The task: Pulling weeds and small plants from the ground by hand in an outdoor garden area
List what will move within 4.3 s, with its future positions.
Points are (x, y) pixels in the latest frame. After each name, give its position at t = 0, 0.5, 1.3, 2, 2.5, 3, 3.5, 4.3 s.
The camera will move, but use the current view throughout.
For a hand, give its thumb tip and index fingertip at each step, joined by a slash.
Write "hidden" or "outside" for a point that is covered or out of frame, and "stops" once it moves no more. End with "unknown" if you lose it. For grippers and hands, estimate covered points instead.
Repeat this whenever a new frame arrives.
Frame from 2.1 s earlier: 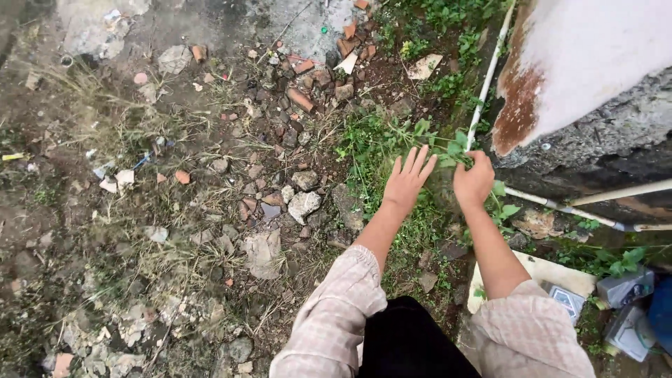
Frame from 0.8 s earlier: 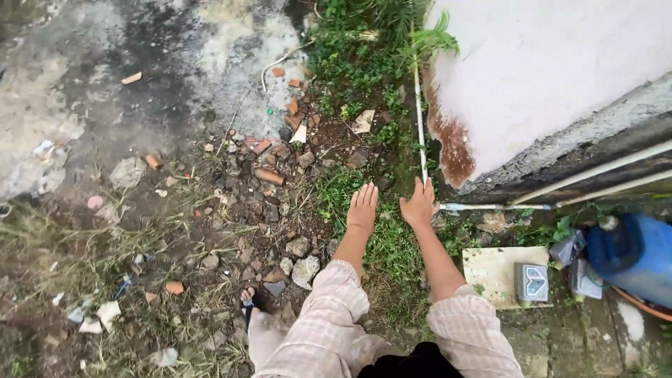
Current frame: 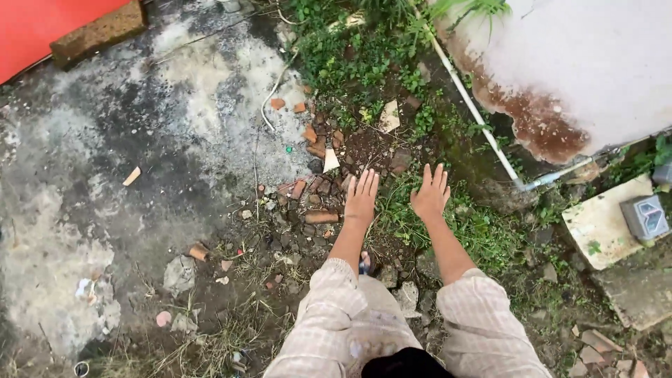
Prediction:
left hand: (370, 204)/(377, 173) (367, 140)/(380, 114) (378, 95)/(394, 80) (386, 128)/(394, 114) (388, 116)/(396, 103) (392, 121)/(404, 110) (374, 124)/(384, 110) (370, 118)/(382, 109)
right hand: (415, 190)/(427, 165) (434, 155)/(452, 134) (414, 124)/(423, 107) (412, 143)/(412, 147) (416, 159)/(415, 164) (407, 138)/(410, 126) (422, 123)/(424, 107) (415, 130)/(418, 132)

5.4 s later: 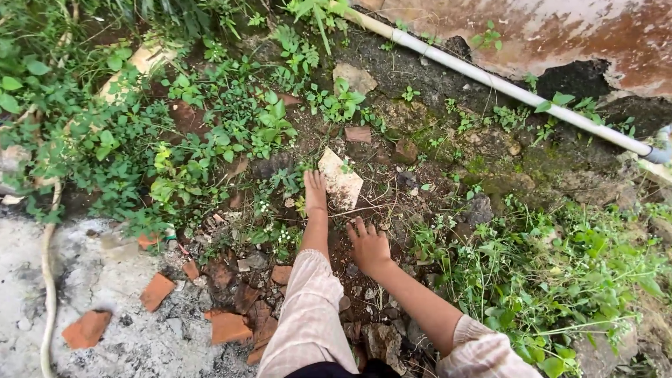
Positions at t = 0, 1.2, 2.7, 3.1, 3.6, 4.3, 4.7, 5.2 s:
small yellow-green weed: (304, 189) (353, 236) hidden hidden hidden hidden hidden hidden
white-flowered weed: (275, 233) (275, 233) (253, 241) (263, 243) (410, 207) hidden hidden hidden
left hand: (318, 203)/(322, 176) (342, 235)/(339, 236) (278, 248)/(279, 254) (282, 258)/(289, 247) (372, 213)/(408, 171) (365, 215)/(361, 198) (380, 209)/(371, 190) (358, 184)/(359, 170)
right hand: (350, 255)/(349, 227) (362, 256)/(370, 215) (345, 269)/(345, 244) (325, 278)/(323, 229) (400, 205)/(404, 190) (455, 184)/(448, 156) (451, 178)/(445, 159) (457, 191)/(453, 157)

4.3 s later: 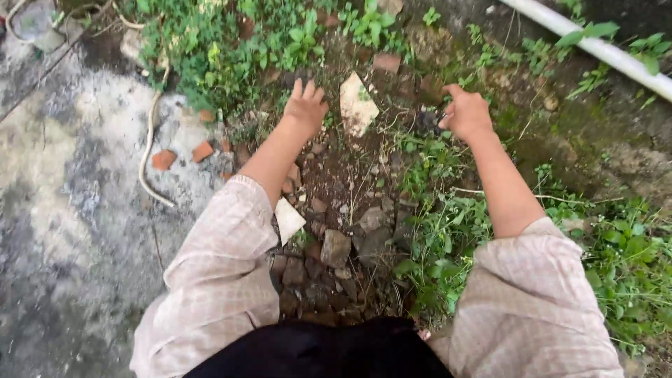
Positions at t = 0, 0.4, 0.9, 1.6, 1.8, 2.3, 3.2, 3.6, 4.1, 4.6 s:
upright broadleaf weed: (302, 42) (302, 42) (302, 42) (302, 42) (284, 45) (298, 63) (326, 92) (353, 124) stops
bright green leafy weed: (369, 25) (369, 25) (369, 25) (369, 25) (369, 25) (369, 25) (369, 25) (369, 25) (355, 25) (350, 37)
left hand: (315, 124)/(323, 110) (333, 123)/(335, 105) (344, 104)/(354, 93) (316, 76)/(330, 56) (304, 78)/(304, 50) (298, 83)/(293, 68) (325, 112)/(330, 108) (359, 81)/(359, 77) (361, 49)/(376, 18) (343, 63)/(344, 69)
right hand: (441, 126)/(443, 93) (429, 114)/(427, 92) (434, 130)/(439, 92) (366, 199)/(357, 175) (381, 185)/(368, 163) (363, 171)/(356, 152) (373, 148)/(373, 128) (383, 139)/(388, 119) (390, 160)/(396, 144) (368, 121)/(370, 97)

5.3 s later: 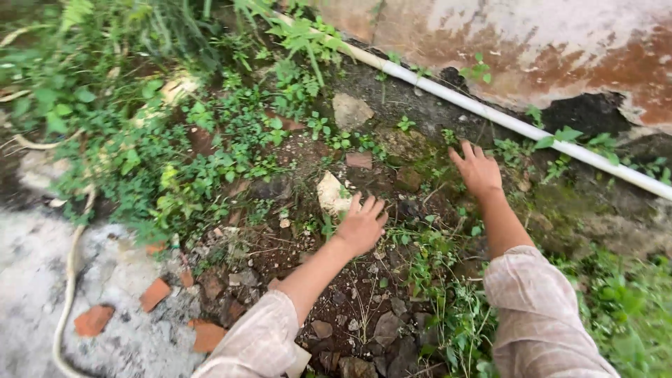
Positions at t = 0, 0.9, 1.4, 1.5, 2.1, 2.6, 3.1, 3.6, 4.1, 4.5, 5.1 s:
tall yellow-green weed: (171, 192) (171, 192) (171, 192) (171, 192) (171, 192) (171, 192) (195, 179) (211, 163) hidden hidden hidden
dark small-leaved weed: (237, 124) (237, 124) (237, 124) (237, 124) (237, 124) (237, 124) (237, 124) (237, 124) (237, 124) (252, 137) (246, 153)
left hand: (385, 232)/(384, 219) (389, 258)/(392, 240) (260, 260)/(258, 250) (261, 249)/(252, 239) (182, 244)/(182, 230) (233, 194)/(204, 172) (220, 188)/(224, 191) (258, 165)/(265, 149) (257, 172)/(256, 153) (247, 177)/(246, 168) (265, 188)/(267, 192)
right hand: (461, 170)/(452, 151) (406, 244)/(392, 211) (413, 243)/(397, 210) (418, 239)/(403, 205) (396, 245)/(379, 215) (297, 251)/(279, 220) (266, 243)/(252, 215) (269, 256)/(264, 230) (280, 257)/(273, 233) (279, 255)/(272, 230) (272, 228)/(276, 199)

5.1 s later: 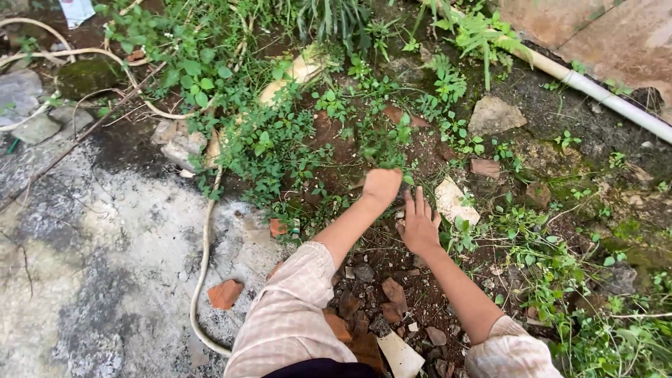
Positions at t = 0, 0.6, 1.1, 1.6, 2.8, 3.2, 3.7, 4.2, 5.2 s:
dark small-leaved weed: (381, 144) (382, 153) (494, 204) (505, 213) hidden hidden hidden hidden hidden
bushy small-leaved weed bunch: (268, 150) (268, 150) (268, 150) (268, 150) (268, 150) (258, 144) (250, 153) (257, 154) (252, 167)
left hand: (391, 181)/(390, 185) (395, 181)/(396, 183) (481, 220)/(482, 205) (345, 168)/(351, 143) (322, 168)/(322, 164) (296, 171)/(287, 144) (281, 166)/(272, 164) (296, 175)/(286, 177) (278, 169)/(274, 166)
right hand: (398, 224)/(405, 195) (391, 175)/(385, 163) (489, 197)/(494, 195) (407, 209)/(410, 181) (357, 237)/(355, 218) (359, 240)/(356, 224) (368, 243)/(364, 226) (371, 248)/(366, 229) (362, 246)/(356, 228)

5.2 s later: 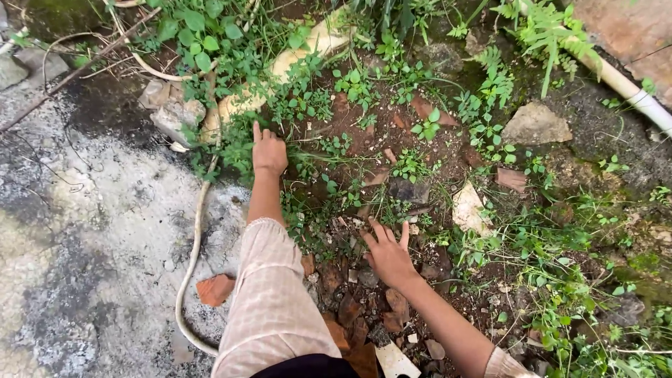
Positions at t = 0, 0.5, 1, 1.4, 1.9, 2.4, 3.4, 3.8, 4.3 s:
bushy small-leaved weed bunch: (250, 150) (251, 153) (287, 180) (418, 186) (572, 228) stops
small green weed sprig: hidden hidden hidden hidden (320, 209) (313, 215) (503, 190) (503, 230) hidden
left hand: (279, 155)/(275, 150) (282, 172)/(279, 172) (307, 181)/(308, 194) (474, 218)/(456, 221) (377, 188)/(373, 181) (333, 203)/(326, 194) (439, 176)/(430, 161) (401, 182)/(425, 169) (395, 167)/(403, 167)
right hand: (367, 257)/(362, 235) (366, 263)/(360, 241) (385, 264)/(380, 241) (398, 226)/(414, 205) (490, 222)/(496, 214) (400, 223)/(402, 208) (511, 188)/(516, 189) (484, 233)/(505, 225) (449, 240)/(453, 225)

